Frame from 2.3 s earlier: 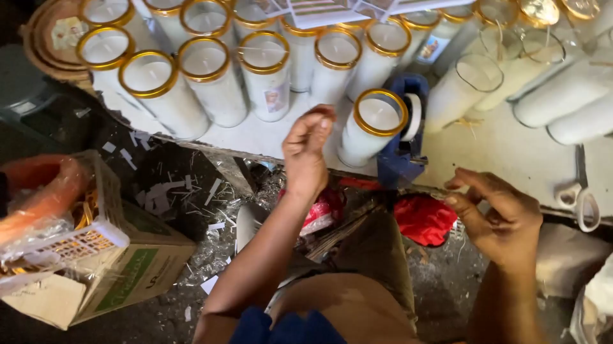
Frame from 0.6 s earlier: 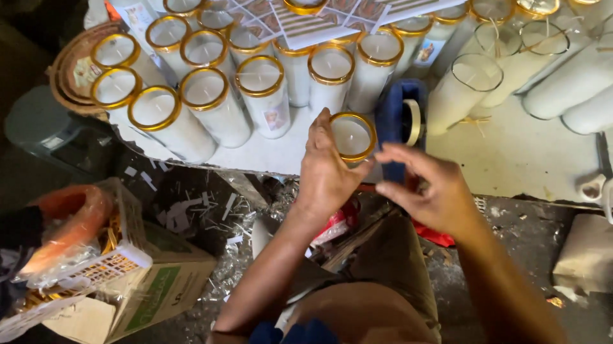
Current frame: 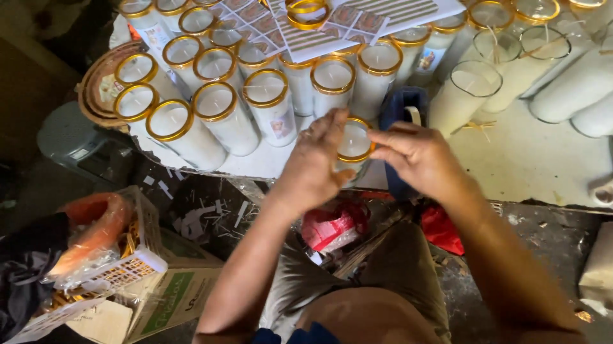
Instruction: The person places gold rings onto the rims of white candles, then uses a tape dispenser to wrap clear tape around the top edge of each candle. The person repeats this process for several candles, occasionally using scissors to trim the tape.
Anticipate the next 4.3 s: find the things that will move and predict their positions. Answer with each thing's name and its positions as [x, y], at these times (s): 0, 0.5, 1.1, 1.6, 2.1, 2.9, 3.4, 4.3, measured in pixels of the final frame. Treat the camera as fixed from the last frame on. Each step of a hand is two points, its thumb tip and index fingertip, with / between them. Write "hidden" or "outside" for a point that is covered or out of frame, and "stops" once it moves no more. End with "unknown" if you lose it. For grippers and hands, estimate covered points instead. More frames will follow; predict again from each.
white glass candle with gold rim: [352, 148] [348, 153] [342, 148] [341, 148] [343, 150] [344, 149] [344, 137] [378, 113]
white glass candle: [462, 98] [462, 98] [462, 98] [462, 98] [462, 98] [462, 98] [464, 99] [551, 140]
strip of clear tape: [367, 143] [373, 152] [367, 134] [357, 127] hidden hidden hidden hidden
left hand: [355, 181]/[346, 109] [359, 179]/[350, 115] [343, 185]/[320, 124] [346, 183]/[327, 135] [338, 182]/[328, 138] [356, 184]/[338, 142] [356, 170]/[326, 137] [383, 149]/[345, 128]
right hand: [373, 155]/[362, 134] [381, 163]/[386, 148] [377, 130]/[369, 122] [359, 130]/[352, 122] [347, 74]/[359, 107] [390, 210]/[395, 203] [446, 116]/[502, 90] [526, 170]/outside

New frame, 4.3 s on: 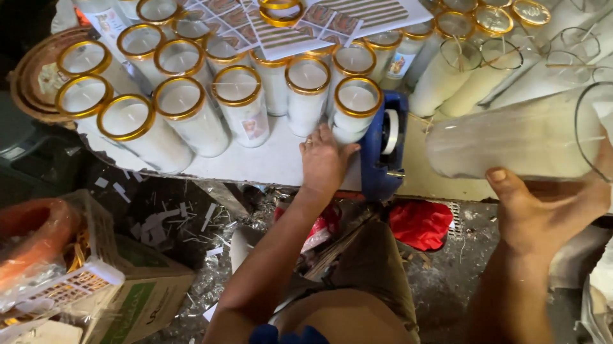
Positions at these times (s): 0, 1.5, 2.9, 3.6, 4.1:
white glass candle: [522, 139] [316, 139] [282, 205] [277, 205] [283, 204]
gold ring: [281, 6] [285, 0] [305, 165] [301, 168] [318, 131]
left hand: [359, 146]/[322, 124] [304, 166]/[297, 132] [258, 199]/[286, 195] [251, 194]/[285, 194] [258, 200]/[291, 196]
right hand: [499, 167]/[595, 119] [298, 1]/[293, 7] [298, 185]/[306, 176] [291, 201]/[288, 171] [313, 152]/[326, 117]

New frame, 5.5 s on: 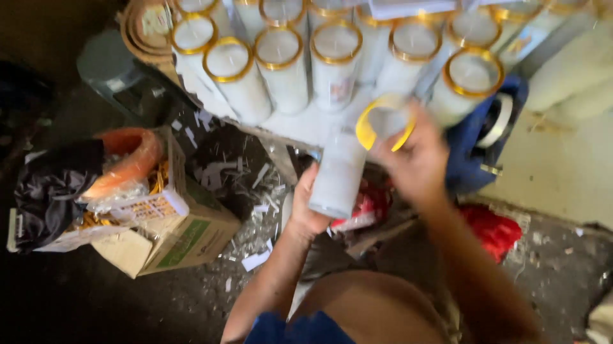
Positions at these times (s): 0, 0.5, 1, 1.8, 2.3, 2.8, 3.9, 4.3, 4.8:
white glass candle: [339, 172] [336, 173] [333, 182] [343, 184] [344, 168] [344, 166] [342, 164] [353, 151] [347, 153]
gold ring: [386, 122] [369, 130] [357, 151] [401, 109] [389, 133] [350, 171] [411, 112] [449, 114] [388, 161]
left hand: [320, 162]/[345, 166] [314, 158]/[348, 164] [314, 168]/[339, 170] [326, 172]/[341, 179] [325, 158]/[349, 163] [325, 159]/[349, 162] [318, 155]/[351, 165] [327, 142]/[359, 138] [324, 144]/[353, 143]
right hand: [379, 140]/[400, 117] [355, 144]/[370, 139] [348, 174]/[359, 167] [386, 123]/[418, 92] [381, 135]/[399, 116] [350, 193]/[357, 146] [398, 125]/[436, 94] [432, 132]/[492, 101] [393, 176]/[435, 135]

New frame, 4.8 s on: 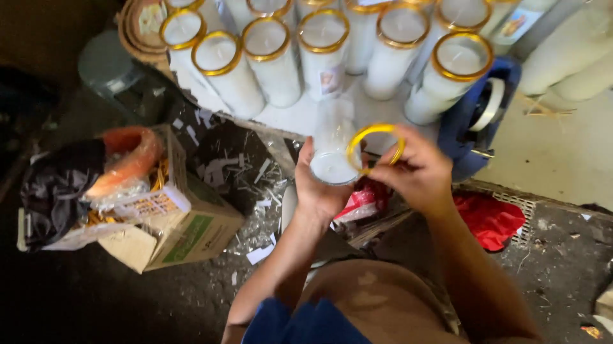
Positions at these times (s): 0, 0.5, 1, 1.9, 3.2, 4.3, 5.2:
white glass candle: [335, 143] [329, 140] [339, 161] [384, 120] [400, 113] [403, 109] [403, 109]
gold ring: [375, 149] [392, 133] [362, 130] [459, 95] [405, 99] [412, 92] [412, 92]
strip of clear tape: hidden hidden hidden hidden hidden [482, 211] [471, 173]
left hand: [312, 135]/[341, 133] [304, 140]/[338, 141] [315, 154]/[343, 154] [389, 159]/[372, 105] [419, 136]/[380, 72] [474, 177]/[497, 175] [457, 198]/[458, 182]
right hand: [381, 164]/[420, 121] [387, 158]/[420, 113] [361, 151]/[369, 143] [490, 80]/[491, 57] [437, 114]/[454, 88] [467, 319]/[457, 308] [482, 159]/[481, 145]

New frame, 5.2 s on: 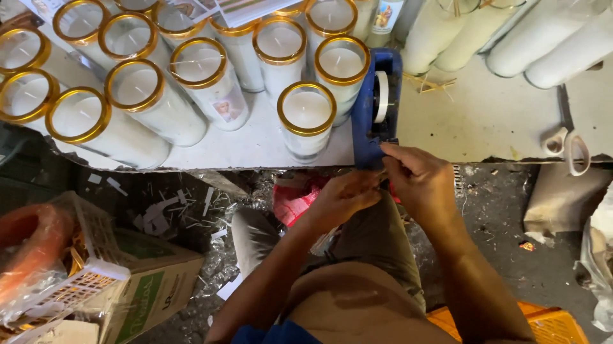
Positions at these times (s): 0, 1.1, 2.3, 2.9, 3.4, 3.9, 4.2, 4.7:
white glass candle: [306, 122] [306, 122] [307, 135] [305, 134] [294, 147] [298, 136] [292, 141] [292, 136]
gold ring: [306, 108] [306, 108] [308, 123] [303, 125] [293, 135] [296, 125] [291, 129] [291, 122]
strip of clear tape: [385, 167] [319, 142] [343, 119] [328, 154] [311, 134] [310, 174] [316, 141] hidden
left hand: [381, 194]/[380, 175] [257, 117]/[258, 112] [322, 160]/[304, 93] [318, 154]/[281, 93] [301, 177]/[302, 100] [309, 167]/[297, 93] [306, 170]/[296, 96] [306, 168]/[272, 96]
right hand: [389, 153]/[383, 141] [373, 185]/[378, 151] [354, 120]/[353, 103] [335, 169]/[335, 141] [318, 137]/[303, 126] [323, 183]/[319, 182] [322, 131]/[330, 120] [322, 153]/[309, 92]

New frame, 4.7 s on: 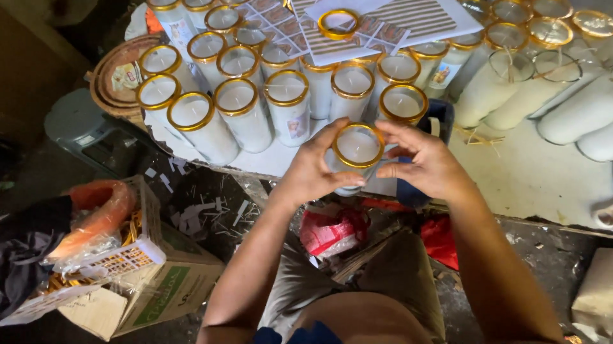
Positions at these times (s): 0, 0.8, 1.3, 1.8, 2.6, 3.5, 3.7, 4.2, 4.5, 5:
white glass candle: [354, 158] [356, 158] [357, 155] [357, 157] [367, 149] stops
gold ring: [357, 145] [357, 145] [358, 146] [358, 147] [370, 138] stops
strip of clear tape: hidden hidden hidden hidden hidden [516, 253] [501, 234] [454, 202] [439, 200] [383, 171]
left hand: [364, 185]/[347, 121] [367, 186]/[342, 115] [378, 178]/[343, 115] [382, 181]/[352, 120] [381, 174]/[333, 124] [475, 208]/[488, 213] [474, 213]/[482, 217] [445, 227]/[442, 203] [439, 206]/[435, 186] [323, 145]/[325, 142]
right hand: [377, 177]/[377, 124] [371, 180]/[383, 127] [365, 136]/[363, 122] [370, 132]/[360, 124] [435, 188]/[474, 153] outside/[566, 336] [514, 270]/[522, 249] [466, 192]/[457, 175] [437, 205]/[437, 175] [440, 208]/[443, 183]

